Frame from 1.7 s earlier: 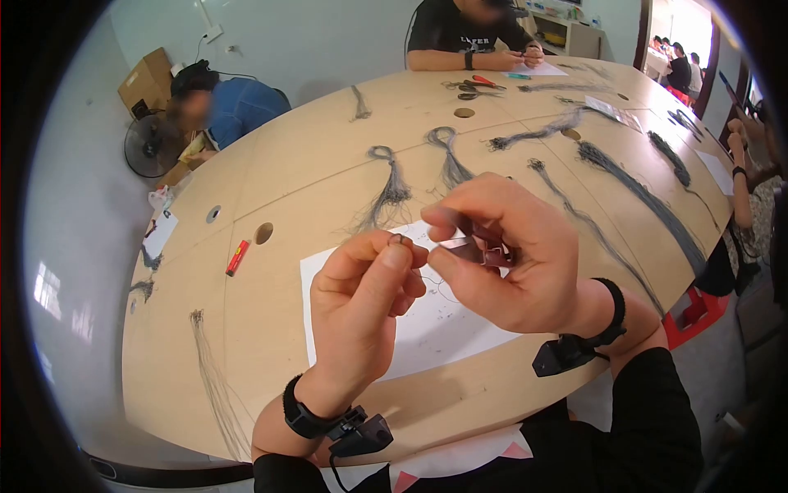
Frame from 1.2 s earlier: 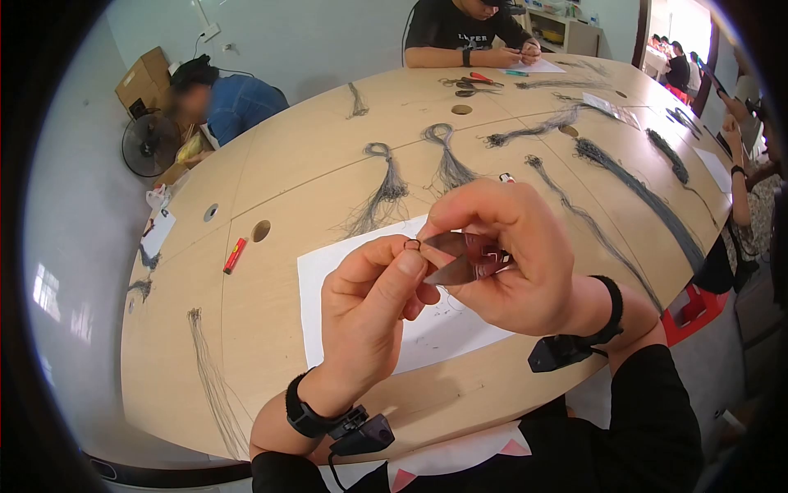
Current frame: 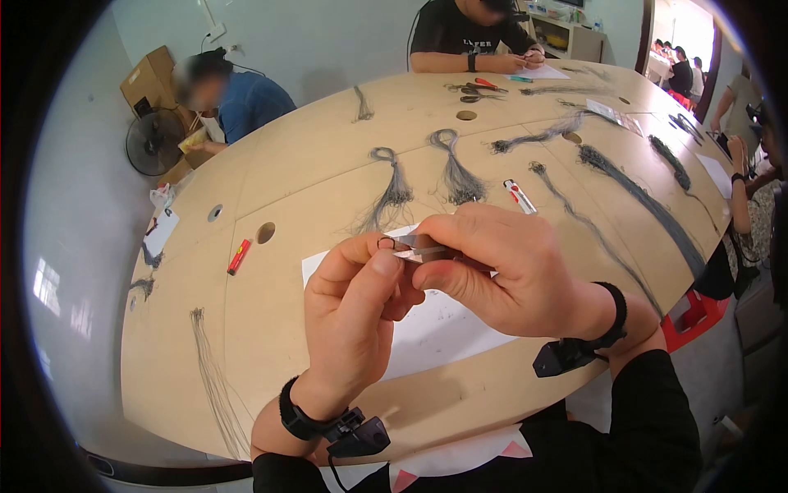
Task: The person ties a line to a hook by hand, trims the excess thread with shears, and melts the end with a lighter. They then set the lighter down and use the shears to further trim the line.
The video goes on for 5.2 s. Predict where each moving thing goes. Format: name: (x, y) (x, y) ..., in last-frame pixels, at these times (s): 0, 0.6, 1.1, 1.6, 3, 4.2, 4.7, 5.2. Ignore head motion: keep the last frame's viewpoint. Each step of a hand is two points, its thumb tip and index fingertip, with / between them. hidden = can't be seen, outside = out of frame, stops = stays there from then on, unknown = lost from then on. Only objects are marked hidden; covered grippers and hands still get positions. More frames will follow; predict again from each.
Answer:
small dark fishing hook: (387, 243) (386, 243) (414, 250) (434, 255) (435, 258) (435, 261) (432, 259) (430, 257)
small thread shears with pink handles: (431, 249) (428, 245) (471, 250) (478, 250) (485, 263) (473, 254) (457, 280) (482, 262)
left hand: (379, 254)/(390, 240) (382, 257)/(394, 239) (405, 261)/(414, 247) (425, 265)/(432, 256) (426, 266)/(433, 259) (426, 266)/(441, 268) (426, 276)/(436, 260) (422, 267)/(426, 261)
right hand: (423, 281)/(435, 245) (426, 270)/(432, 242) (446, 266)/(444, 231) (456, 265)/(455, 240) (467, 268)/(448, 239) (457, 268)/(450, 250) (443, 277)/(459, 255) (459, 272)/(443, 237)

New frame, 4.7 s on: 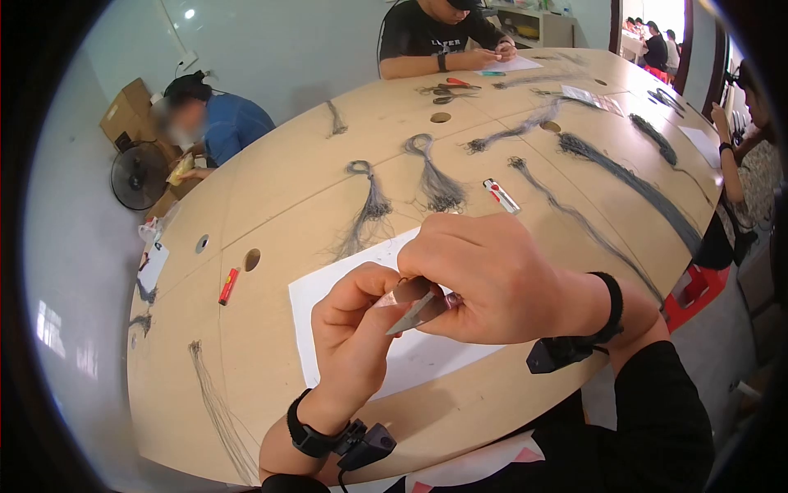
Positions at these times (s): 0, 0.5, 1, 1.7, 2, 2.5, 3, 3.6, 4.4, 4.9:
small dark fishing hook: (397, 284) (394, 282) (394, 277) (401, 293) (400, 295) (404, 304) (401, 292) (364, 285) stops
small thread shears with pink handles: (425, 303) (447, 284) (444, 270) (449, 290) (449, 287) (449, 301) (439, 278) (452, 263) (405, 299) (397, 298)
left hand: (396, 300)/(404, 283) (387, 294)/(391, 287) (397, 292)/(403, 281) (399, 303)/(395, 304) (398, 305)/(393, 305) unknown
right hand: (412, 300)/(422, 278) (425, 296)/(402, 263) (423, 278)/(417, 263) (422, 291)/(411, 281) (424, 293)/(412, 278) (422, 301)/(416, 287) (417, 288)/(410, 280) (421, 280)/(411, 255) (399, 333)/(376, 282) (400, 325)/(378, 287)

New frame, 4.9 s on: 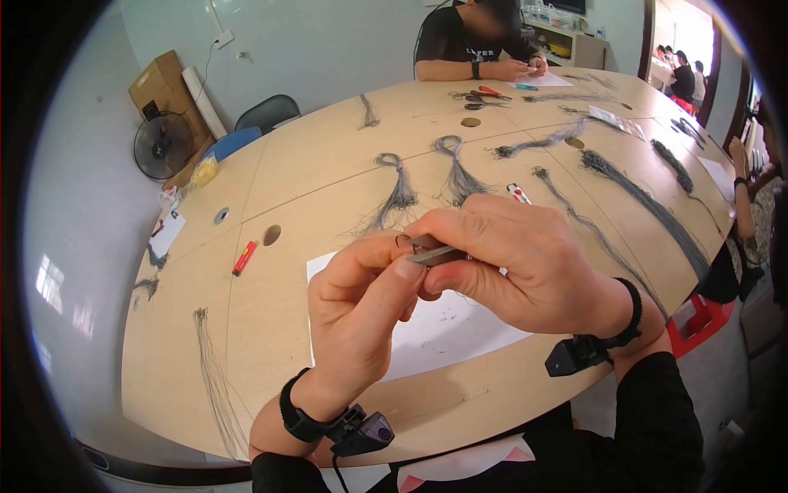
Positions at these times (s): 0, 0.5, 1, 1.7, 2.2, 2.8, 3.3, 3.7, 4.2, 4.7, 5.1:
small dark fishing hook: (405, 242) (403, 244) (401, 244) (404, 251) (409, 251) (436, 264) (438, 265) (438, 265) (418, 262) (433, 268) (432, 267)
small thread shears with pink handles: (441, 251) (437, 251) (432, 251) (445, 256) (483, 249) (503, 252) (505, 262) (493, 280) (502, 260) (479, 283) (485, 281)
left hand: (391, 266)/(409, 248) (402, 269)/(413, 251) (406, 262)/(414, 252) (405, 272)/(404, 263) (412, 275)/(415, 269) (434, 286)/(437, 277) unknown
right hand: (439, 279)/(425, 238) (441, 278)/(424, 239) (442, 278)/(427, 230) (436, 294)/(419, 232) (452, 271)/(439, 233) (461, 264)/(459, 258) (463, 260)/(462, 250) (463, 269)/(465, 255) (468, 265)/(467, 241) (452, 280)/(457, 255) (455, 283)/(460, 260)

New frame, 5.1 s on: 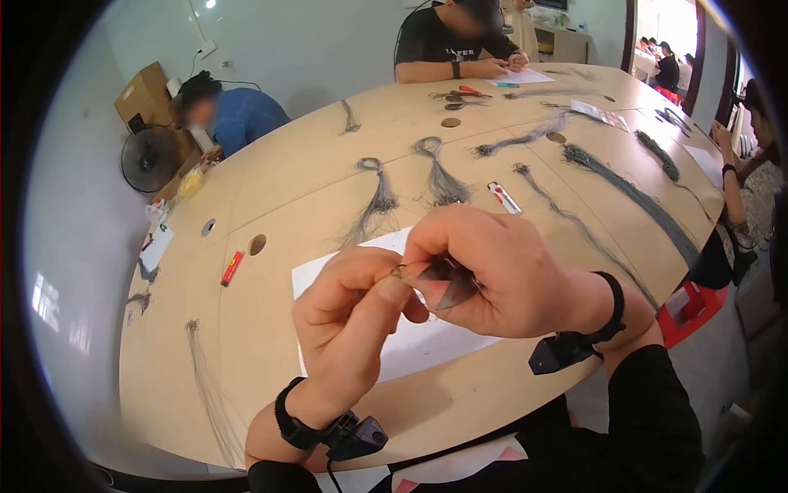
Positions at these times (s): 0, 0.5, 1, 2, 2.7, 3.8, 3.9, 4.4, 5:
small dark fishing hook: (398, 271) (402, 260) (384, 256) (407, 280) (352, 245) (372, 262) (373, 260) (370, 260) (385, 264)
small thread shears with pink handles: (451, 282) (446, 268) (464, 300) (455, 320) (415, 240) (399, 269) (398, 269) (397, 270) (460, 261)
left hand: (390, 284)/(401, 274) (402, 278)/(398, 267) (385, 275)/(378, 267) (402, 295)/(395, 291) (356, 268)/(356, 255) (368, 281)/(372, 273) (368, 281)/(372, 273) (370, 283)/(374, 275) (392, 285)/(385, 274)
right hand: (421, 286)/(423, 263) (428, 280)/(427, 253) (425, 286)/(422, 254) (427, 292)/(438, 278) (408, 268)/(388, 222) (400, 296)/(385, 249) unknown

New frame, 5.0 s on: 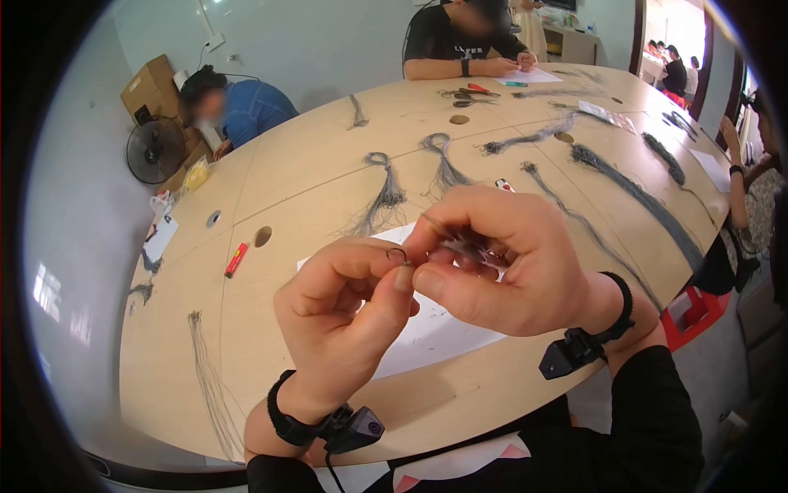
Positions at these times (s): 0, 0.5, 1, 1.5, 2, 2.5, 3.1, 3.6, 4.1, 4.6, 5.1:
small dark fishing hook: (398, 254) (406, 261) (402, 259) (418, 266) (400, 245) (404, 261) (424, 270) (415, 272) (425, 288) (419, 276) (417, 267)
small thread shears with pink handles: (473, 253) (478, 258) (481, 246) (465, 282) (482, 299) (481, 318) (473, 304) (467, 301) (456, 322) (468, 295) (480, 277)
left hand: (404, 276)/(397, 264) (409, 278)/(400, 273) (409, 278)/(400, 271) (414, 280)/(406, 275) (401, 268)/(400, 263) (410, 282)/(406, 273) (424, 289)/(416, 278) (418, 287)/(414, 279) (429, 297)/(418, 295) (418, 289)/(413, 282) (417, 280)/(420, 270)
right hand: (432, 275)/(423, 241) (444, 267)/(440, 255) (449, 268)/(446, 250) (445, 261)/(446, 253) (440, 256)/(430, 238) (439, 259)/(425, 246) (443, 259)/(440, 255) (444, 269)/(442, 262) (448, 286)/(458, 272) (442, 272)/(440, 264) (454, 258)/(456, 244)

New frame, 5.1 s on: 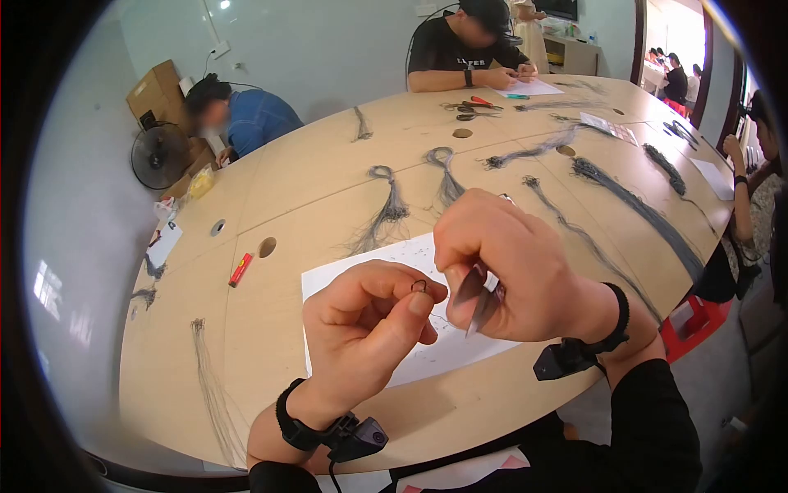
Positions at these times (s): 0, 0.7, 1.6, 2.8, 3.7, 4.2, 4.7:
small dark fishing hook: (420, 286) (431, 288) (423, 273) (404, 265) (383, 254) (374, 249) (377, 246)
small thread shears with pink handles: (479, 296) (465, 306) (465, 289) (481, 244) (477, 227) (502, 216) hidden
left hand: (419, 298)/(422, 289) (424, 300)/(430, 293) (419, 293)/(426, 284) (396, 286)/(412, 282) (380, 272)/(386, 269) (375, 264)/(379, 258) (376, 258)/(381, 259)
right hand: (455, 277)/(456, 265) (440, 293)/(453, 277) (452, 273)/(447, 267) (444, 251)/(435, 244) (442, 242)/(433, 217) (459, 261)/(433, 214) outside/(418, 475)

